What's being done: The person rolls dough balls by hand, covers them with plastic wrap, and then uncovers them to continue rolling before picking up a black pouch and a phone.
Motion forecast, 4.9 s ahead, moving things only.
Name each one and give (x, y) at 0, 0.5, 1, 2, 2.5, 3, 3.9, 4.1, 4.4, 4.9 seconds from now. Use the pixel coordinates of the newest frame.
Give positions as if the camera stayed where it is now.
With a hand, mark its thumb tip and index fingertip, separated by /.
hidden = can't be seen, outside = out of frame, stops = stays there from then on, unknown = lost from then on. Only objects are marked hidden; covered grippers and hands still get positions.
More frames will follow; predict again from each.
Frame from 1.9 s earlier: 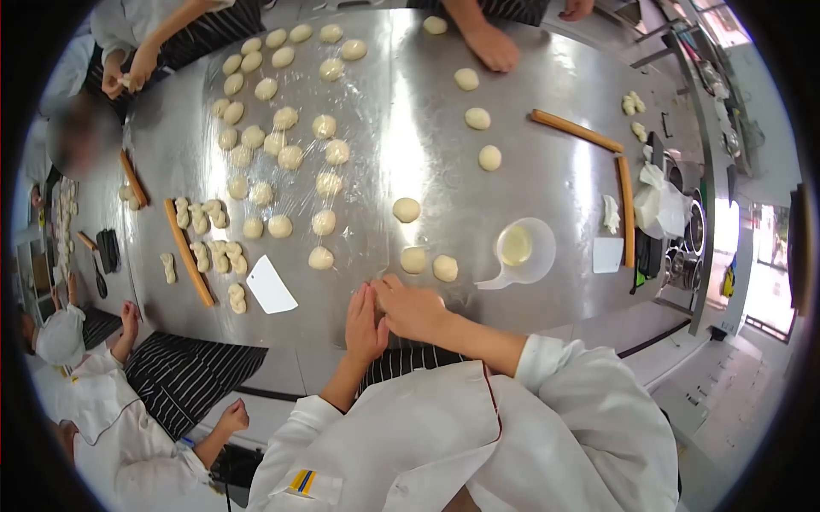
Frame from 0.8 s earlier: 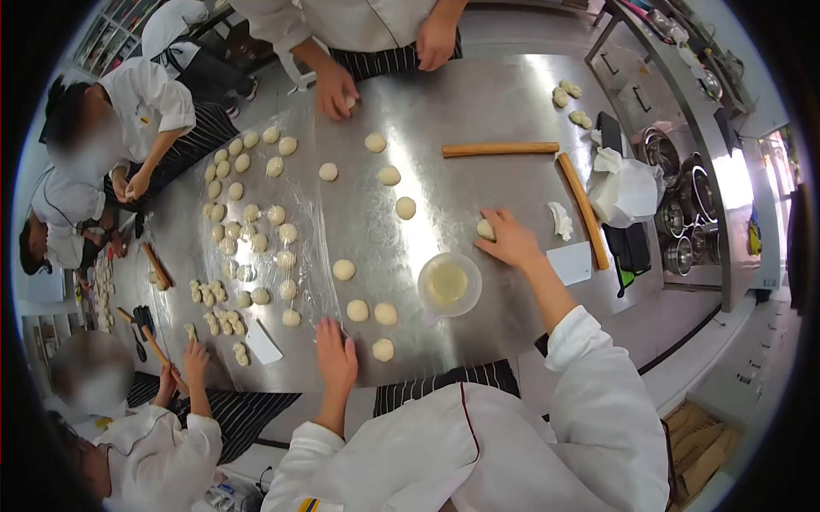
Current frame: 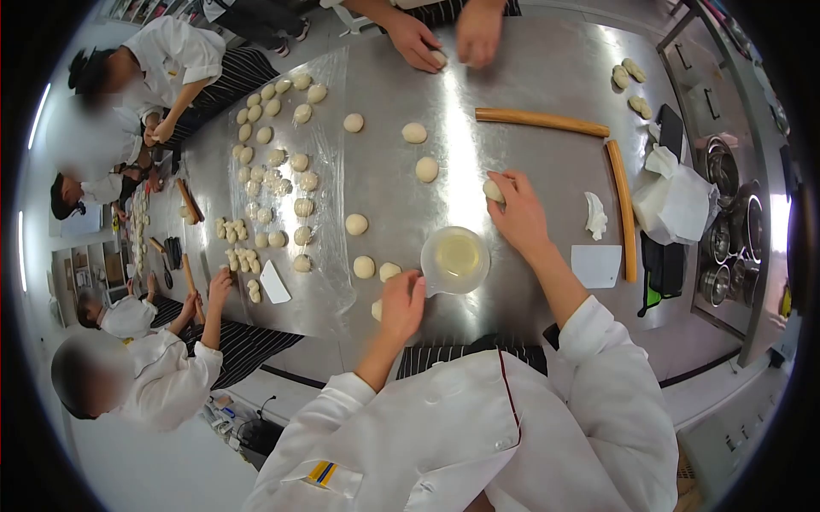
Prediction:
dough ball: (493, 191) (487, 179) stops
plastic measuring cup of oil: (455, 260) (424, 227) (351, 160) (347, 171) stops
left hand: (420, 279)/(413, 272) (399, 248)/(405, 258) (335, 178)/(341, 191) (448, 288)/(445, 269) (460, 339)/(448, 308) (455, 224)/(443, 197) (492, 313)/(481, 283) (469, 327)/(459, 298) (474, 316)/(460, 291) (393, 327)/(369, 312)
right hand: (493, 202)/(492, 176) (492, 200)/(497, 164) (336, 186)/(345, 181) (475, 325)/(483, 295) (434, 266)/(436, 229) (472, 312)/(472, 280) (515, 303)/(526, 274) (525, 323)/(531, 289) (484, 301)/(484, 271) (473, 186)/(480, 164)

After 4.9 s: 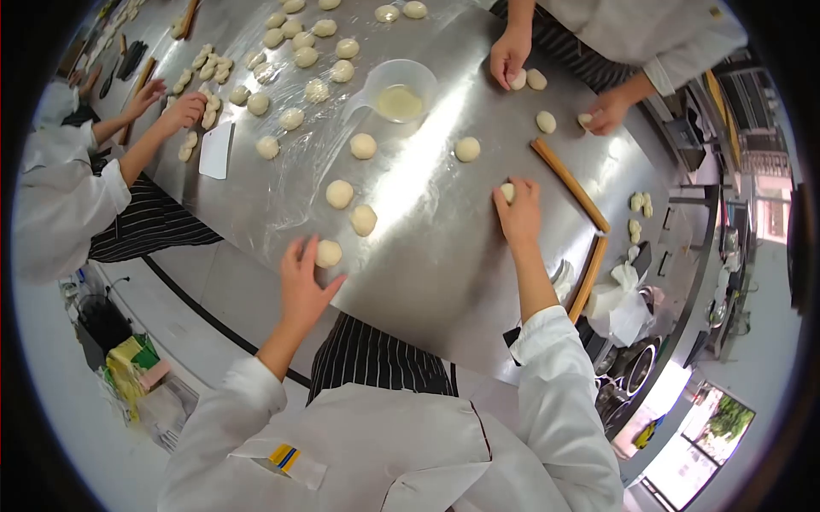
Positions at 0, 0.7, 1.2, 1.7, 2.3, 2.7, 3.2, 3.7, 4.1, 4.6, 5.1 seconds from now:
dough ball: (507, 192) (470, 146) (463, 145) stops
dough ball: (328, 253) (396, 169) stops
white plastic dough scraper: hidden hidden (612, 313) (677, 451) (544, 299) (542, 285) (547, 274) (545, 264) stops
crumpled white tissue: (562, 278) (562, 278) (562, 278) (568, 274) (572, 263) stops
white plastic bag of paper: (619, 308) (619, 308) (619, 308) (619, 308) (619, 308) (619, 313) (636, 283) (631, 261) stops
black and green pouch: (579, 352) (579, 352) (579, 352) (579, 352) (579, 352) (579, 352) (579, 352) (580, 349) (584, 333) (604, 315) (611, 327)
left hand: (336, 277)/(323, 247) (403, 187)/(402, 164) (610, 272)/(641, 247) (633, 503)/(653, 485) (526, 317)/(544, 312) (528, 308)/(544, 301) (533, 296)/(549, 290) (560, 381)/(558, 362) (580, 338)/(571, 326) (580, 363)/(584, 354) (499, 314)/(504, 283)
right hand: (499, 194)/(516, 181) (460, 146)/(466, 132) (530, 298)/(537, 289) (563, 314)/(577, 298) (641, 332)/(631, 339) (626, 327)/(623, 330) (652, 287)/(648, 291) (616, 345)/(612, 343) (612, 334)/(615, 324) (627, 321)/(631, 310) (491, 341)/(511, 314)

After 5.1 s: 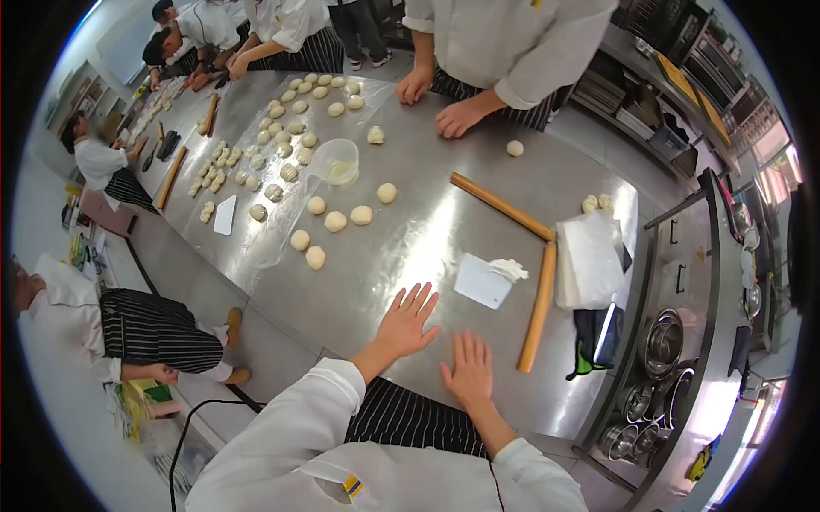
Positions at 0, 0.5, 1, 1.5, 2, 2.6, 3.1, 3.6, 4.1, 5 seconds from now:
dough ball: (386, 193) (386, 193) (386, 193) (386, 193) (386, 193) (440, 212) (499, 311) stops
dough ball: (361, 215) (361, 215) (361, 215) (361, 215) (361, 215) (380, 211) (437, 258) stops
wooden rolling pin: (502, 206) (502, 206) (502, 206) (502, 206) (502, 206) (502, 206) (502, 206) (491, 184) (534, 231) (534, 243)
wooden rolling pin: (539, 308) (539, 308) (539, 308) (539, 308) (539, 308) (539, 308) (551, 262) (544, 284) stops
left hand: (436, 331)/(435, 300) (337, 333)/(322, 303) (445, 281)/(441, 248) (420, 278)/(421, 246) (373, 323)/(363, 291) (380, 219)/(384, 216) (413, 266)/(410, 244) (334, 262)/(333, 240) (340, 230)/(346, 223) (319, 266)/(324, 253)
right hand: (439, 364)/(457, 335) (354, 337)/(366, 309) (461, 365)/(485, 344) (465, 287)/(494, 268) (416, 315)/(416, 288) (430, 216)/(440, 206) (520, 243)/(530, 222) (516, 207)/(521, 202) (523, 265)/(541, 251) (368, 266)/(372, 243)

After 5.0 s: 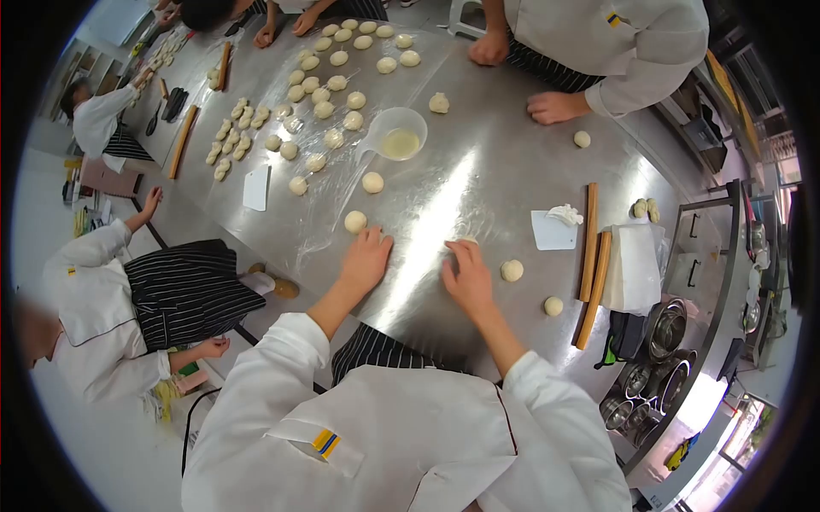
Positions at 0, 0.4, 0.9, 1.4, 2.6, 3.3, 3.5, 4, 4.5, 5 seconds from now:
dough ball: (373, 182) (366, 184) (491, 328) (486, 333) (486, 333) (486, 333) (486, 333) (486, 333) (486, 333) (523, 369)
dough ball: (355, 221) (355, 221) (355, 221) (355, 221) (355, 221) (355, 221) (355, 221) (357, 218) (373, 279) (486, 341)
dough ball: (552, 306) (552, 306) (552, 306) (552, 306) (571, 299) (564, 303) stops
dough ball: (397, 203) (397, 203) (397, 203) (455, 236) (430, 224) (430, 224) (430, 224) (430, 224) (418, 228) (410, 219)
wooden rolling pin: (589, 243) (589, 243) (589, 243) (589, 243) (589, 243) (598, 219) (601, 226) (594, 231) stops
wooden rolling pin: (596, 289) (596, 289) (596, 289) (596, 289) (596, 289) (605, 273) stops
left hand: (381, 254)/(386, 240) (394, 310)/(402, 295) (425, 311)/(435, 298) (453, 248)/(462, 230) (526, 311)/(540, 292) (603, 278)/(603, 244) (600, 284)/(600, 256) (366, 238)/(367, 213) (374, 285)/(375, 268) (485, 374)/(488, 355)
right hand: (443, 264)/(448, 240) (370, 199)/(372, 178) (483, 336)/(498, 320) (505, 273)/(519, 257) (562, 299)/(573, 291) (593, 314)/(607, 311) (594, 313)/(612, 313) (441, 270)/(449, 244) (413, 254)/(424, 226) (507, 376)/(525, 366)

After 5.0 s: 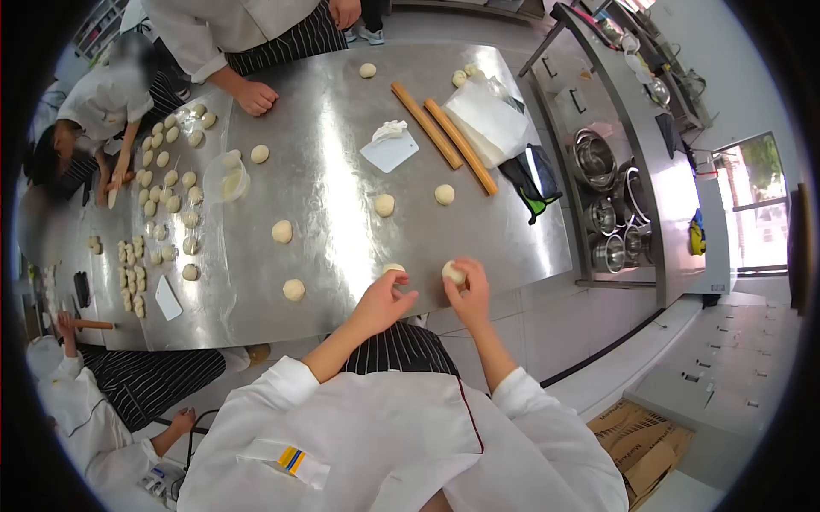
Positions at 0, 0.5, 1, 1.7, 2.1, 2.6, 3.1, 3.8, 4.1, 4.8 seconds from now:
dough ball: (384, 205) (384, 205) (382, 195) (359, 207) (354, 207) (354, 207) (367, 207) (380, 212) stops
left hand: (413, 297)/(403, 281) (400, 284)/(397, 265) (391, 216)/(392, 195) (283, 239)/(280, 225) (262, 261)/(240, 237) (275, 240)/(267, 223) (286, 243)/(269, 221) (391, 226)/(374, 192) (398, 280)/(395, 246) (398, 296)/(392, 271)
right hand: (440, 286)/(447, 265) (452, 279)/(453, 255) (432, 203)/(437, 182) (356, 215)/(361, 197) (313, 270)/(308, 240) (294, 310)/(285, 291) (359, 218)/(360, 198) (443, 231)/(454, 210) (430, 202)/(436, 187) (451, 270)/(454, 256)

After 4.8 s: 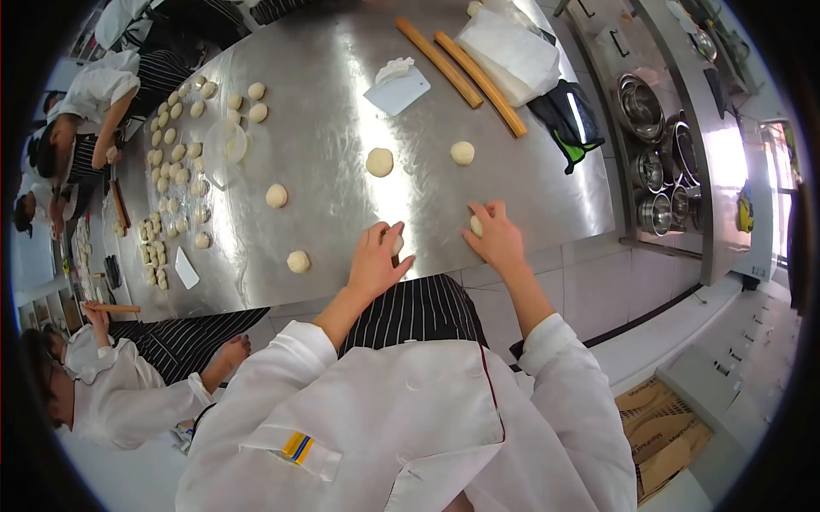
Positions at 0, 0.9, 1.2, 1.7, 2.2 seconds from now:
wooden rolling pin: (483, 83) (475, 77) (519, 153) (522, 149) (458, 255)
left hand: (407, 257)/(400, 228) (137, 487)/(125, 503) (677, 160)/(675, 129) (569, 159)/(562, 169) (489, 243)/(487, 259)
right hand: (470, 227)/(474, 210) (507, 129)/(518, 124) (550, 203)/(548, 213) (605, 178)/(599, 167) (598, 133)/(597, 140)

